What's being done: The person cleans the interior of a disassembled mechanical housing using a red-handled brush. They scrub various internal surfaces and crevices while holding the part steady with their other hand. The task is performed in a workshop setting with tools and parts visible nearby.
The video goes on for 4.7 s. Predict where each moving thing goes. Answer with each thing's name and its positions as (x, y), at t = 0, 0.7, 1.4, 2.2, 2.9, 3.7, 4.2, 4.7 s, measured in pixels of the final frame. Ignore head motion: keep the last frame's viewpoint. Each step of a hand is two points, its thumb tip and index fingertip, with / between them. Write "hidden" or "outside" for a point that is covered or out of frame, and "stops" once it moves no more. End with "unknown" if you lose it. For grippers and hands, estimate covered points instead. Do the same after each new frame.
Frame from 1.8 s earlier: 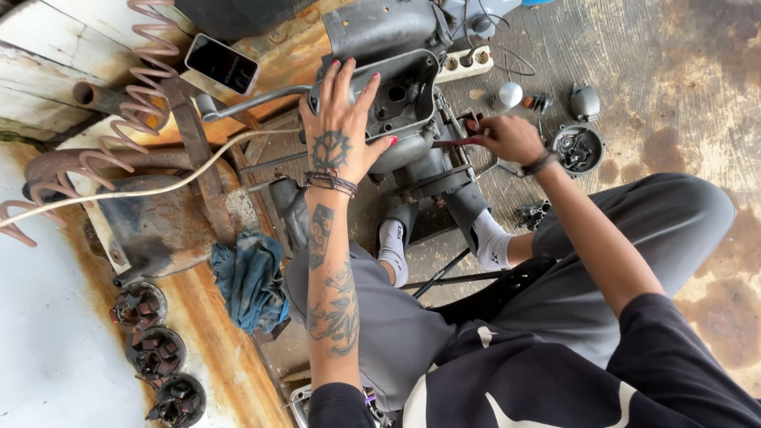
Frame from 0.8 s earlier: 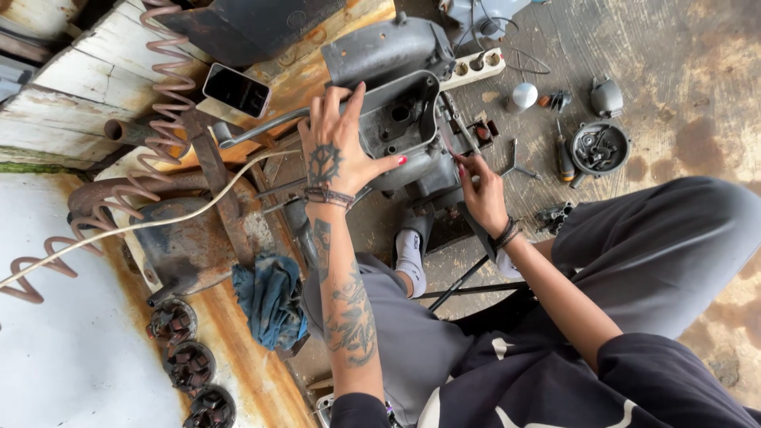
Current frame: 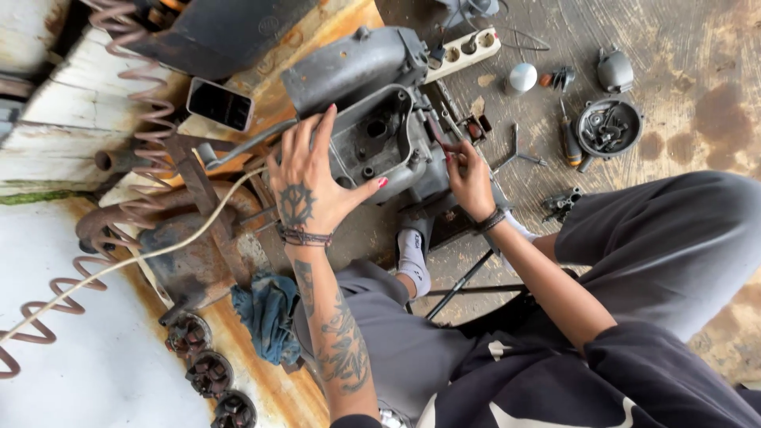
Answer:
red-handled brush: (449, 152) (451, 156) (459, 152) (460, 143) (445, 167) (442, 185) (449, 201) (453, 208)
right hand: (449, 160)/(446, 150) (449, 165)/(447, 155) (463, 161)/(458, 152) (452, 148)/(452, 146) (445, 172)/(444, 164) (444, 200)/(444, 188) (453, 214)/(450, 204) (456, 213)/(452, 204)

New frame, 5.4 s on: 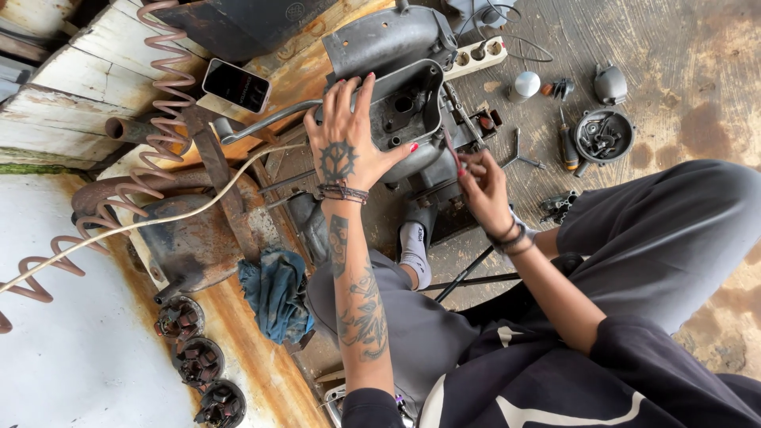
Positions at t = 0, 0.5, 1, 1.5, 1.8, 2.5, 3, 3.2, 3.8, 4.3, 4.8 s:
red-handled brush: (458, 164) (469, 135) (471, 137) (450, 150) (443, 189) (420, 159) (412, 190) (381, 175) (346, 107) (300, 85) (275, 107)
left hand: (415, 144)/(371, 78) (412, 152)/(373, 84) (413, 148)/(372, 79) (311, 98)/(323, 58) (291, 115)/(311, 70) (233, 133)/(262, 93) (234, 129)/(257, 88) (229, 128)/(255, 88) (204, 137)/(217, 91) (185, 145)/(192, 104) (174, 155)/(183, 112)
right hand: (459, 169)/(462, 170) (467, 141)/(466, 138) (474, 139)/(468, 132) (452, 169)/(454, 163) (451, 197)/(450, 193) (428, 156)/(437, 151) (407, 193)/(417, 185) (388, 179)/(398, 172) (358, 105)/(349, 98) (319, 88)/(287, 96) (270, 117)/(277, 110)

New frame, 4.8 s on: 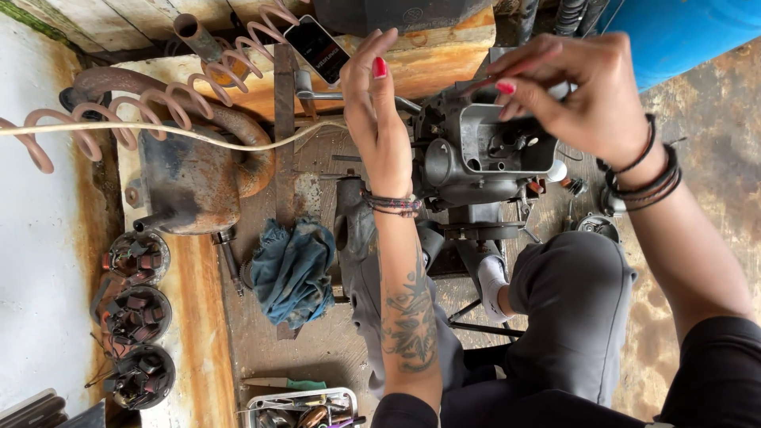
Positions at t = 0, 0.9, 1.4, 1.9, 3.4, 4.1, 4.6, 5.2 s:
red-handled brush: (505, 77) (498, 42) (562, 48) (575, 68) (616, 114) (548, 71) (487, 78) (475, 79)
left hand: (380, 72)/(395, 38) (406, 37)/(423, 13) (475, 38)/(480, 28) (508, 95)/(494, 74) (453, 133)/(434, 113) (438, 127)/(430, 111) (430, 124)/(424, 107) (464, 171)/(422, 147)
right hand: (495, 84)/(501, 81) (493, 34)/(491, 55) (571, 19)/(553, 64) (572, 55)/(568, 84) (640, 92)/(622, 109) (544, 62)/(523, 90) (475, 74)/(473, 98) (472, 64)/(478, 105)

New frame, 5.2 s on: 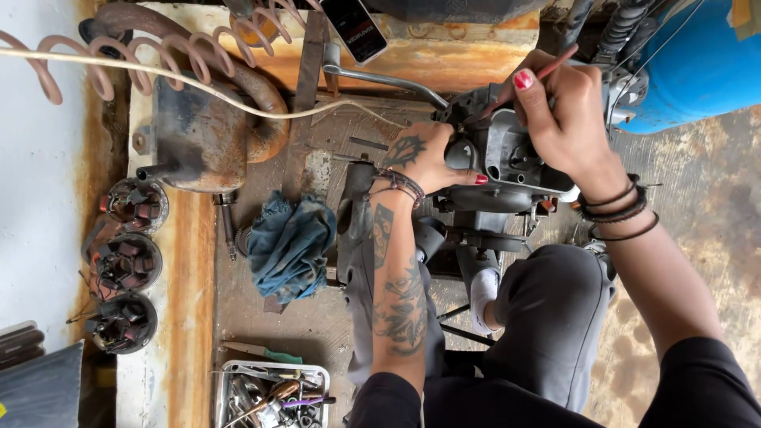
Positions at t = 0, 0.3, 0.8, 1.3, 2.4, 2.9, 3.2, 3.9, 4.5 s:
red-handled brush: (518, 88) (491, 132) (530, 133) (536, 145) (548, 147) (559, 166) (566, 168) (539, 167) (484, 195)
left hand: (483, 179)/(444, 147) (477, 174)/(449, 129) (469, 72)/(468, 50) (456, 64)/(459, 52) (467, 78)/(464, 67) (494, 85)/(503, 62) (379, 73)/(386, 93) (369, 75)/(378, 98) (443, 85)/(442, 79)
right hand: (519, 72)/(515, 115) (480, 128)/(475, 135) (542, 128)/(523, 143) (551, 132)/(532, 155) (583, 141)/(555, 149) (610, 143)/(574, 165) (623, 142)/(588, 156) (562, 181)/(536, 173) (460, 285)/(472, 211)

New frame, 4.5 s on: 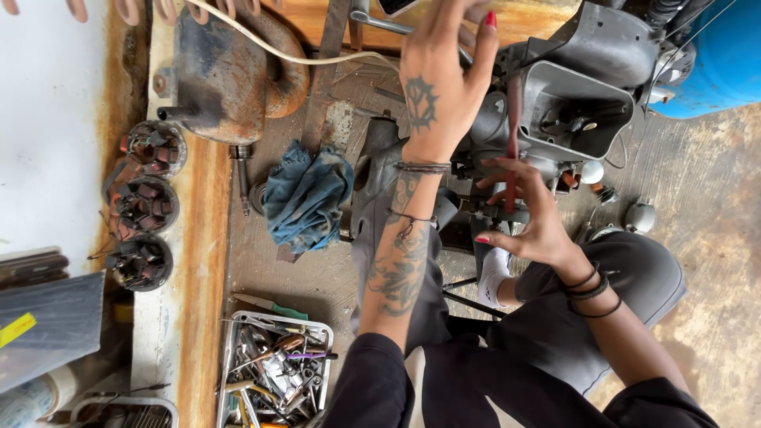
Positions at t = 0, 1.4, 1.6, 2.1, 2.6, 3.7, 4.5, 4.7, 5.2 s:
red-handled brush: (512, 149) (464, 158) (463, 160) (454, 167) (478, 198) (454, 138) (452, 156) (446, 150) (438, 116)
left hand: (486, 17)/(485, 11) (459, 156)/(472, 134) (457, 157)/(472, 137) (453, 165)/(466, 147) (486, 196)/(496, 180) (492, 136)/(484, 143) (464, 153)/(472, 135) (453, 141)/(470, 125) (492, 110)/(474, 106)
right hand: (477, 240)/(498, 165) (543, 170)/(560, 144) (543, 168)/(559, 146) (542, 166)/(558, 147) (543, 167)/(558, 147) (543, 165)/(557, 149) (539, 167)/(554, 149) (540, 167)/(555, 150) (545, 169)/(554, 147)

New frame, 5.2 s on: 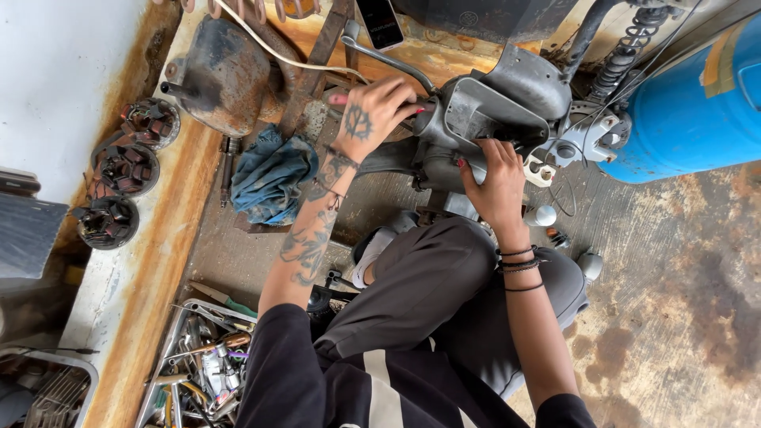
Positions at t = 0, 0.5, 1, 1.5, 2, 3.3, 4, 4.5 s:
red-handled brush: (380, 105) (379, 119) (385, 115) (391, 103) (378, 119) (514, 113) (498, 120) (505, 123)
left hand: (424, 107)/(410, 102) (404, 123)/(408, 123) (401, 120)/(405, 120) (413, 109)/(413, 105) (395, 125)/(397, 127) (462, 58)/(463, 41) (460, 80)/(452, 89) (460, 81)/(451, 91)
right hand: (466, 163)/(473, 146) (463, 162)/(473, 145) (461, 160)/(473, 144) (464, 159)/(472, 145) (463, 164)/(473, 145) (524, 124)/(528, 113) (510, 127)/(509, 122) (517, 128)/(517, 126)

